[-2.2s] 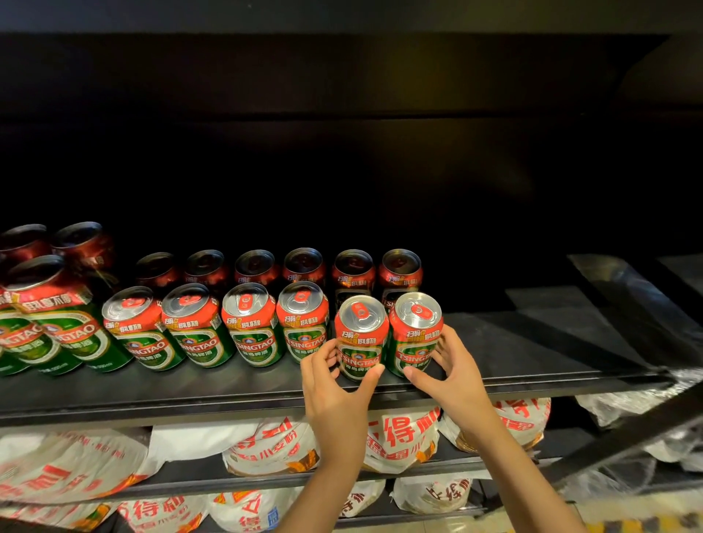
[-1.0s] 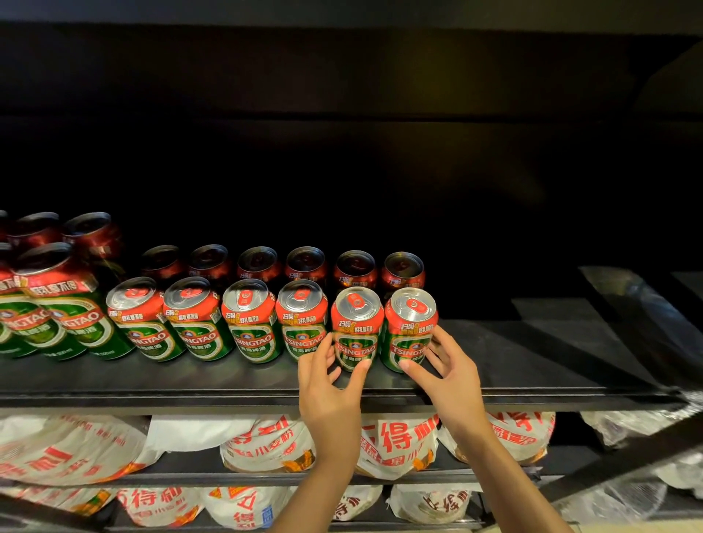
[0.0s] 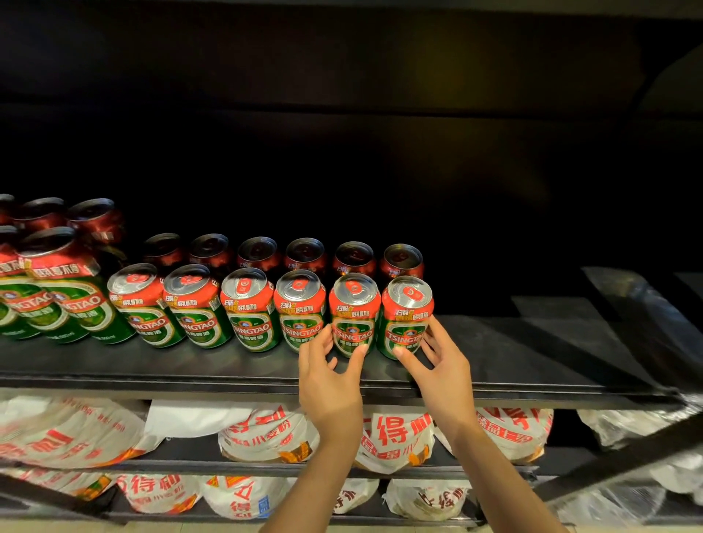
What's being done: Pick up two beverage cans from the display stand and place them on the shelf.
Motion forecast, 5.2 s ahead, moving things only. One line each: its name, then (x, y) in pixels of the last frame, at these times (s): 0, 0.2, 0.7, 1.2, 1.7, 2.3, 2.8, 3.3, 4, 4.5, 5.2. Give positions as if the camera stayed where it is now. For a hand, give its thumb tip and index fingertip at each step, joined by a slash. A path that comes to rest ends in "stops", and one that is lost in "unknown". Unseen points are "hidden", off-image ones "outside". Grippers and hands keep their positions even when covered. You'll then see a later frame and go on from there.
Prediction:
left hand: (363, 343)/(332, 323) (356, 354)/(330, 325) (346, 475)/(365, 443) outside unknown
right hand: (393, 349)/(416, 308) (394, 351)/(418, 309) outside/(479, 525) unknown

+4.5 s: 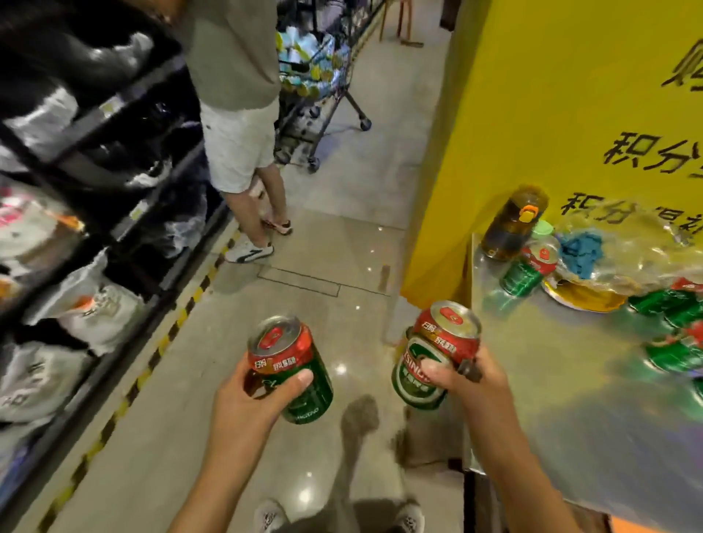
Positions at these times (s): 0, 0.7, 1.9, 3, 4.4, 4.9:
green and red Tsingtao can: (290, 369) outside outside outside outside outside
green and red Tsingtao can: (435, 355) (13, 345) outside outside outside outside
left hand: (314, 378)/(290, 342) outside outside outside outside outside
right hand: (426, 380)/(431, 328) outside/(22, 324) outside outside outside outside

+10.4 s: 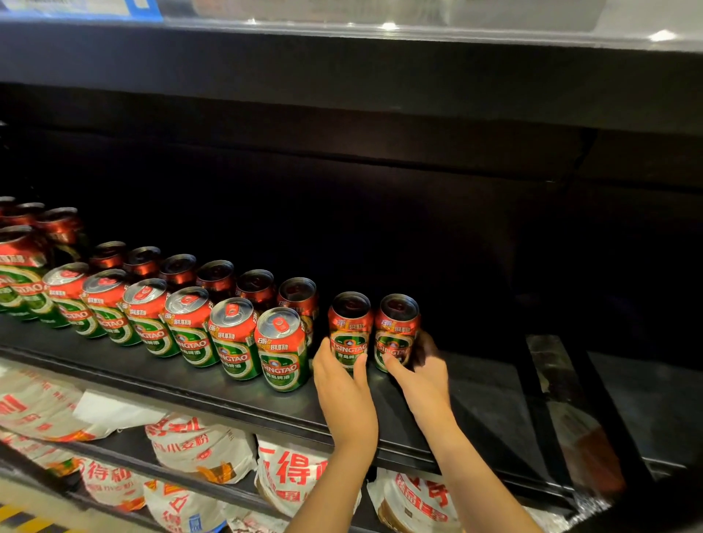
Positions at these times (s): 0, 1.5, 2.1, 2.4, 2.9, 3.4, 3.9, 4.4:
left hand: (360, 351)/(326, 335) (351, 344)/(324, 336) (354, 373)/(329, 343) (351, 410)/(351, 365) outside unknown
right hand: (379, 356)/(400, 329) (373, 355)/(399, 326) (375, 352)/(396, 337) (402, 414)/(418, 390) unknown

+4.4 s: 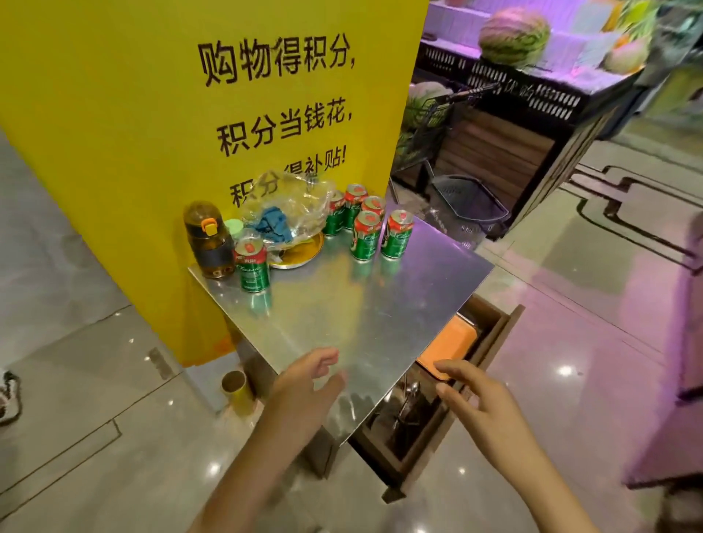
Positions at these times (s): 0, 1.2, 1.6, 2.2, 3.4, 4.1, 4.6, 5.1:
green and red Tsingtao can: (253, 265) (253, 263) (276, 281) (257, 432) hidden hidden hidden hidden
green and red Tsingtao can: (397, 234) (399, 230) (405, 232) (345, 314) hidden hidden hidden hidden
left hand: (342, 368)/(341, 346) (274, 256)/(241, 256) (296, 273)/(264, 273) (290, 419)/(221, 419) unknown
right hand: (434, 385)/(429, 368) (391, 239)/(399, 221) (399, 241)/(405, 222) (344, 343)/(331, 301) unknown

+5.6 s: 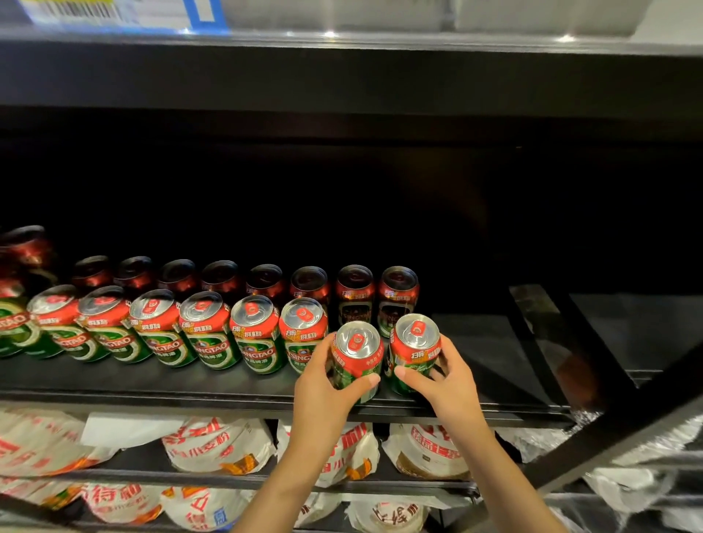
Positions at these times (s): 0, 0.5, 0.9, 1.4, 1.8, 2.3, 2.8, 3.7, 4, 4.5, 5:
left hand: (379, 378)/(349, 333) (373, 378)/(333, 341) (376, 382)/(333, 344) (372, 386)/(340, 352) (373, 383)/(340, 341) (370, 381)/(337, 346) (375, 377)/(335, 341) (360, 377)/(329, 336) (372, 376)/(336, 338) (371, 375)/(337, 338) (367, 374)/(341, 331)

